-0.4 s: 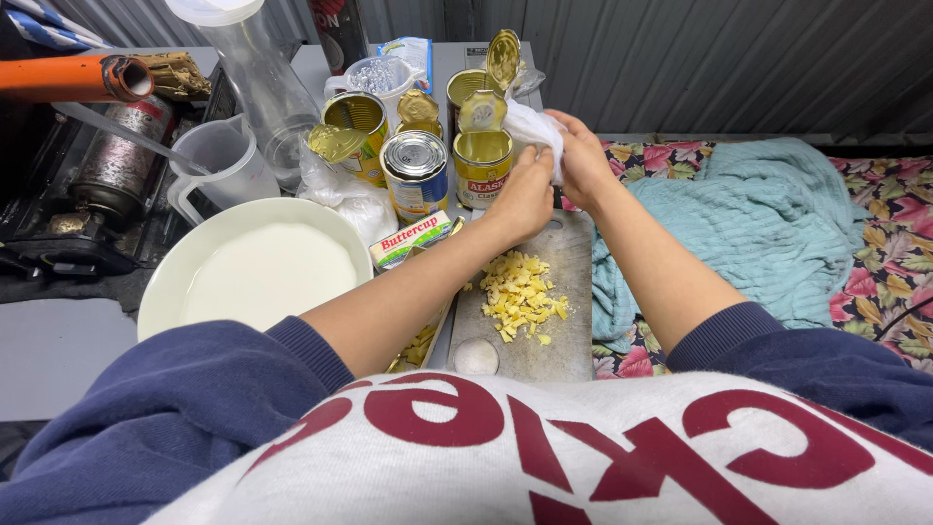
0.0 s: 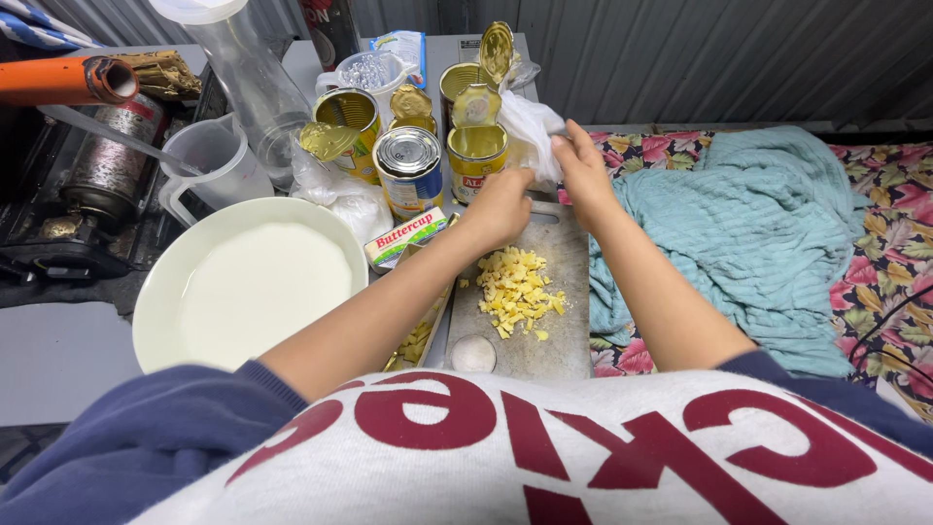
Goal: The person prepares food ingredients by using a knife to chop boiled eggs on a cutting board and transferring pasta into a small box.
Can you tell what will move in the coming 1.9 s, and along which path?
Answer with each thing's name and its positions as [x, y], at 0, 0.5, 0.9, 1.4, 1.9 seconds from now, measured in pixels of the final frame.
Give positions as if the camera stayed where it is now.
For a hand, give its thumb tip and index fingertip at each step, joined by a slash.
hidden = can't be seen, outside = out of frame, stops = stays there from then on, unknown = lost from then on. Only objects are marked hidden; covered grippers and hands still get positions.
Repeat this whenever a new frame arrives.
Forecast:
grey cutting board with chopped yellow food: [520, 296] [523, 302] [526, 309] [548, 314] [574, 310]
left hand: [525, 201]/[535, 178] [477, 203]/[486, 181] [500, 203]/[513, 196] [488, 206]/[498, 199] [428, 289]/[446, 292]
right hand: [556, 141]/[564, 124] [580, 235]/[581, 241] [592, 232]/[590, 240] [615, 232]/[607, 235] [649, 195]/[629, 200]

